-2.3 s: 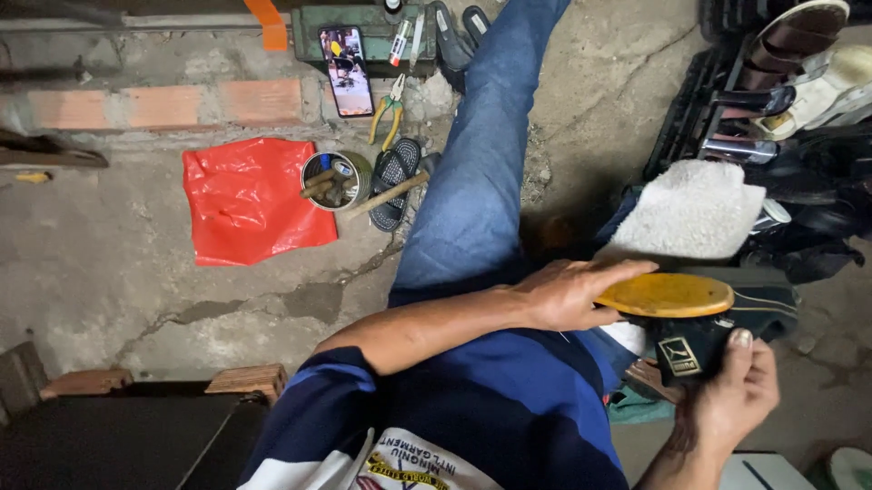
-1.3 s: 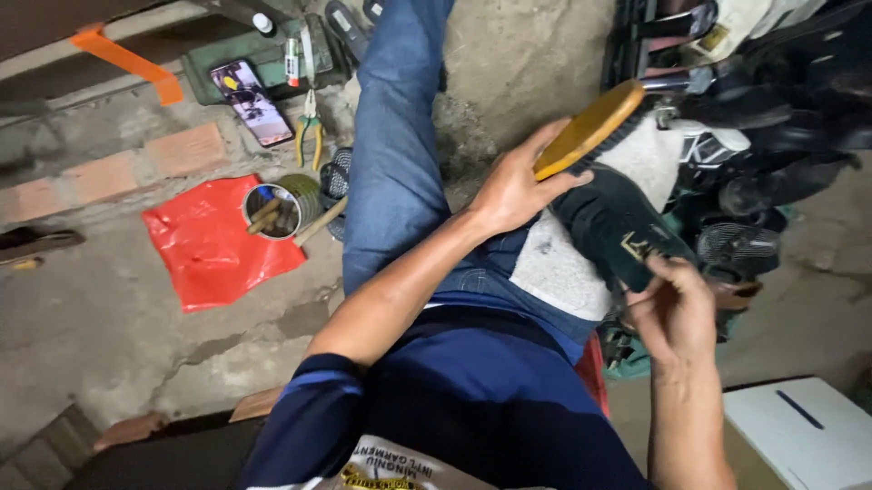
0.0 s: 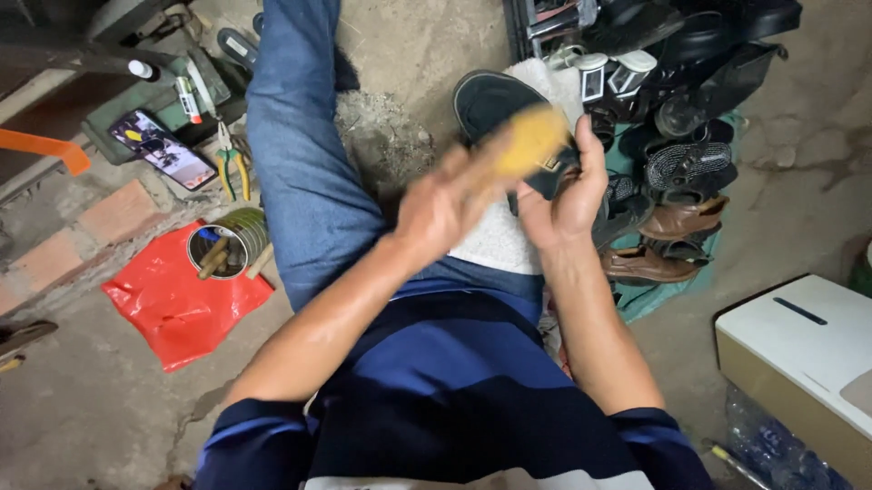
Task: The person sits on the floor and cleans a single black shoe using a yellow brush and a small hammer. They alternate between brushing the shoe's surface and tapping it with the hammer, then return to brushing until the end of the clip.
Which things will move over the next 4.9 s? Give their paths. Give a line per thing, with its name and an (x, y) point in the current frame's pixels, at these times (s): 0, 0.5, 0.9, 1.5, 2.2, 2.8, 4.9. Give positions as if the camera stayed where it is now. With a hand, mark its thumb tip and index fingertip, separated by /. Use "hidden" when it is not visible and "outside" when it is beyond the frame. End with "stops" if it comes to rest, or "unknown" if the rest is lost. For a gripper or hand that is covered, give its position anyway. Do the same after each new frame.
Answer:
yellow wooden shoe brush: (520, 147) (493, 126) (502, 125) (488, 123) (485, 150) (526, 156) (506, 173)
black suede sneaker: (507, 120) (555, 164) (560, 170) (545, 166) (571, 205) (603, 205) (545, 218)
left hand: (485, 155)/(484, 117) (483, 155)/(482, 108) (492, 154)/(491, 105) (478, 159)/(476, 114) (472, 182)/(476, 145) (506, 198)/(502, 166) (488, 215)/(492, 171)
right hand: (582, 124)/(543, 121) (564, 160)/(546, 154) (552, 202)/(569, 192) (611, 134)/(540, 108) (495, 207)/(515, 195) (538, 226)/(563, 232) (625, 175)/(545, 168)

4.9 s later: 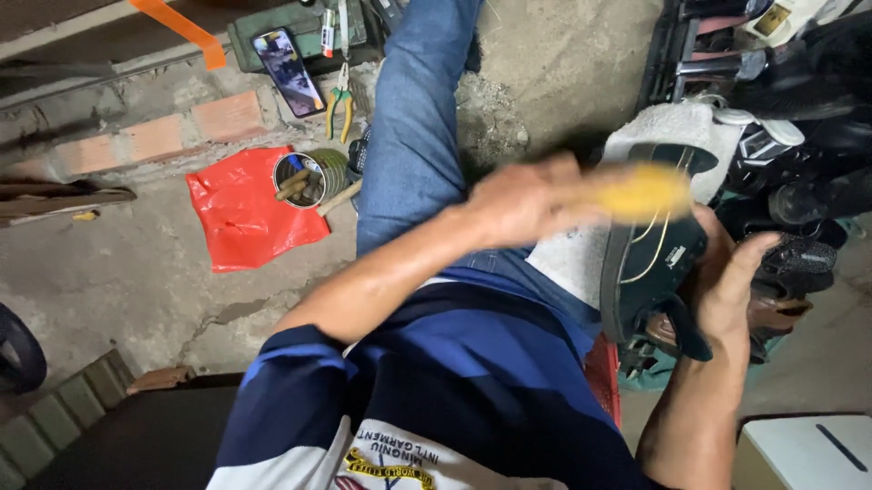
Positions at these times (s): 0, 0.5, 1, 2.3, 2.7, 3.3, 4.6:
yellow wooden shoe brush: (632, 195) (638, 258) (638, 248) (622, 176) (639, 198) (642, 203) (656, 212)
black suede sneaker: (651, 252) (654, 223) (653, 214) (649, 252) (645, 251) (646, 252) (655, 281)
left hand: (596, 230)/(617, 188) (595, 254)/(605, 225) (601, 258)/(637, 220) (601, 214)/(632, 165) (603, 222)/(631, 173) (607, 221)/(630, 172) (629, 225)/(656, 184)
right hand: (771, 237)/(665, 203) (761, 242)/(664, 206) (756, 236)/(660, 203) (748, 235)/(662, 198) (748, 234)/(668, 195) (739, 236)/(672, 194) (648, 257)/(663, 234)

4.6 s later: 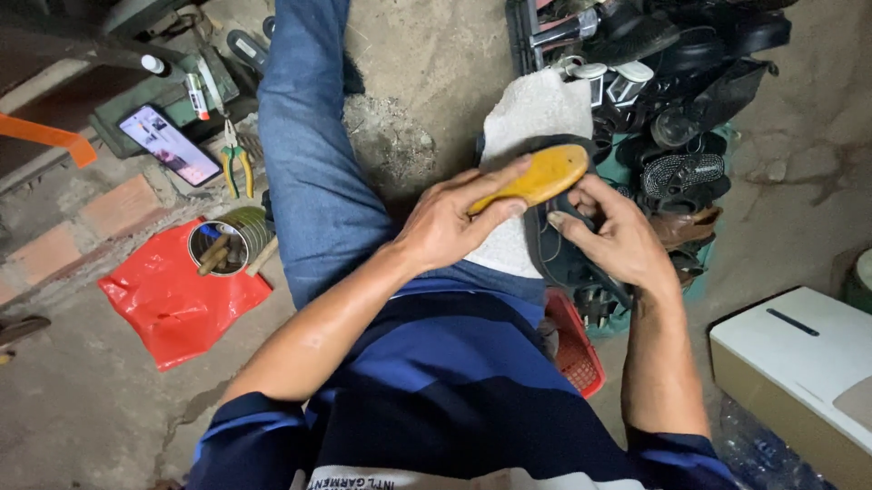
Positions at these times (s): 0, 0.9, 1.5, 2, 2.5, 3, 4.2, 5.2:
yellow wooden shoe brush: (535, 178) (501, 168) (482, 145) (504, 187) (511, 214) (519, 223) (559, 155) (545, 152)
black suede sneaker: (565, 238) (588, 184) (596, 155) (601, 160) (573, 166) (583, 170) (574, 190) (584, 208)
left hand: (517, 197)/(526, 154) (485, 191)/(489, 153) (469, 177)/(472, 136) (490, 214)/(496, 171) (497, 242)/(498, 196) (505, 252)/(506, 210) (533, 187)/(534, 134) (523, 183)/(522, 155)
right hand: (552, 219)/(558, 194) (522, 199)/(534, 182) (507, 211)/(532, 196) (507, 243)/(537, 224) (544, 219)/(558, 163) (613, 183)/(592, 189) (619, 178)/(570, 131) (618, 206)/(608, 193)

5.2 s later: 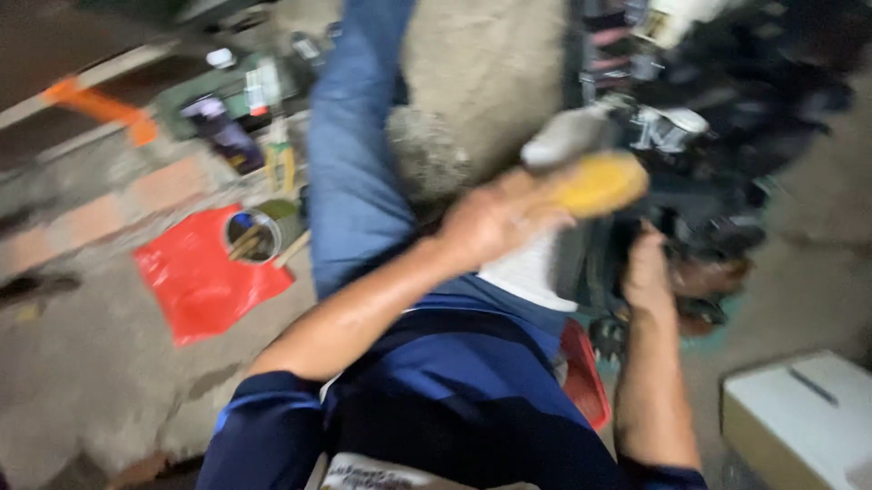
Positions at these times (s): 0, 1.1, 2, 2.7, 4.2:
yellow wooden shoe brush: (589, 188) (577, 191) (550, 142) (574, 208) (245, 246)
black suede sneaker: (610, 238) (606, 217) (595, 193) (595, 180) (566, 203)
rubber mallet with wooden handle: (292, 249) (292, 249) (292, 249) (292, 249) (325, 210)
left hand: (563, 216)/(564, 188) (553, 200)/(565, 152) (531, 194)/(535, 167) (549, 229)/(556, 198) (311, 237)/(313, 215)
right hand: (646, 241)/(636, 226) (566, 256)/(571, 215) (659, 194)/(626, 168) (687, 194)/(613, 156) (584, 254)/(647, 187)

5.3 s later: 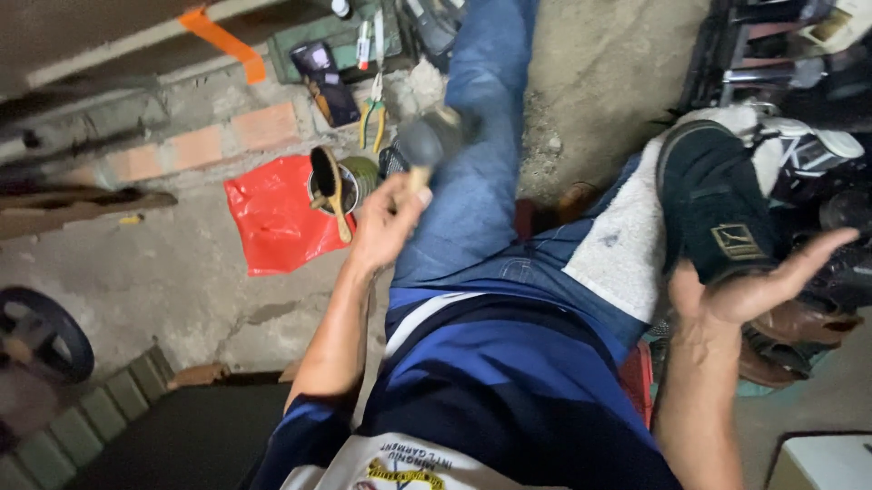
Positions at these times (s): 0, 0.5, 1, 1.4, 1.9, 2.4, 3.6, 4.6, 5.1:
black suede sneaker: (715, 204) (767, 228) (734, 228) (733, 280) (740, 288) (748, 289) (745, 242) (710, 284) (717, 303)
rubber mallet with wooden handle: (425, 157) (711, 191) (650, 121) (687, 176) (708, 176) (680, 182) (714, 243) (748, 151) (702, 214)
left hand: (426, 192)/(426, 191) (653, 214)/(652, 183) (623, 181)/(612, 186) (643, 198)/(650, 191) (659, 188)/(644, 208) (643, 218)/(626, 229) (646, 244)/(666, 225) (697, 205)/(694, 215) (658, 230)/(660, 210)
right hand: (839, 240)/(821, 182) outside/(797, 187) (834, 245)/(754, 182) (685, 267)/(699, 243) (705, 281)/(706, 261) (697, 272)/(700, 249) (714, 255)/(721, 235) (725, 270)/(714, 253) (737, 287)/(730, 264)

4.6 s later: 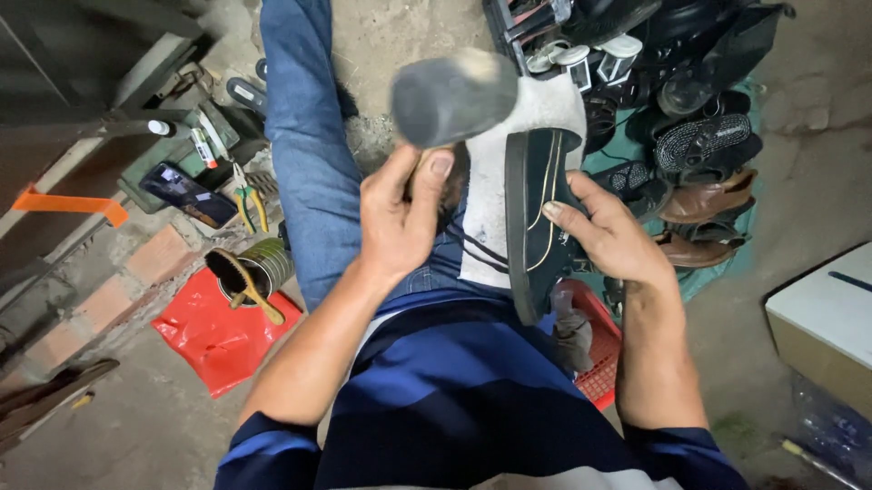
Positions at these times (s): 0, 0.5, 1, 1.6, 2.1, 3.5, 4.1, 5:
black suede sneaker: (542, 218) (554, 231) (556, 234) (560, 225) (580, 162) (543, 163) (538, 154) (537, 172)
rubber mallet with wooden handle: (447, 112) (479, 167) (480, 165) (486, 184) (457, 180) (477, 190) (486, 188) (479, 170)
left hand: (460, 166)/(467, 174) (467, 196)/(466, 177) (451, 187)/(457, 187) (474, 209)/(484, 198) (448, 203)/(454, 208) (468, 217)/(464, 193) (475, 214)/(471, 190) (464, 197)/(467, 182)
right hand: (546, 200)/(533, 191) (559, 210)/(547, 194) (529, 237)/(554, 212) (520, 224)/(552, 248) (515, 200)/(521, 204) (557, 182)/(541, 184) (535, 162)/(538, 183) (538, 191)/(539, 207)

